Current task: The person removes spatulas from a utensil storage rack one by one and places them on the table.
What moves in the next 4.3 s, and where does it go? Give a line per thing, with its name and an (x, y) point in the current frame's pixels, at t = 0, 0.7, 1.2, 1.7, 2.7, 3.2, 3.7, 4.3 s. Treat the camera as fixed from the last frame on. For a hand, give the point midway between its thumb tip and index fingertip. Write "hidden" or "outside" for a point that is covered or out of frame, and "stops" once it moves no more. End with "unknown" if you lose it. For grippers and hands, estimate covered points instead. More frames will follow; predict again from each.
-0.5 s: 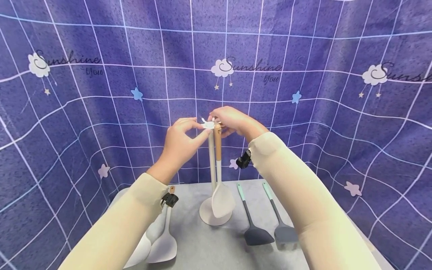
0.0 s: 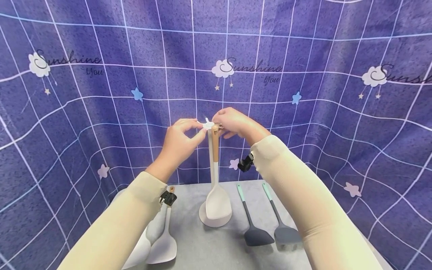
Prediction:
left hand: (200, 128) (198, 128) (198, 128) (198, 127) (211, 155) stops
right hand: (207, 122) (209, 125) (209, 123) (199, 120) (201, 124) stops

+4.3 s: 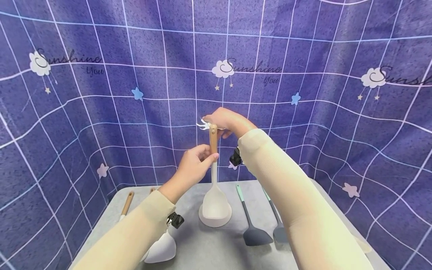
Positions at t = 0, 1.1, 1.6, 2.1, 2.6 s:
white spatula with wooden handle: (215, 178) (198, 200) (193, 207) (190, 215) (190, 219)
left hand: (213, 154) (194, 171) (189, 175) (188, 187) (187, 193)

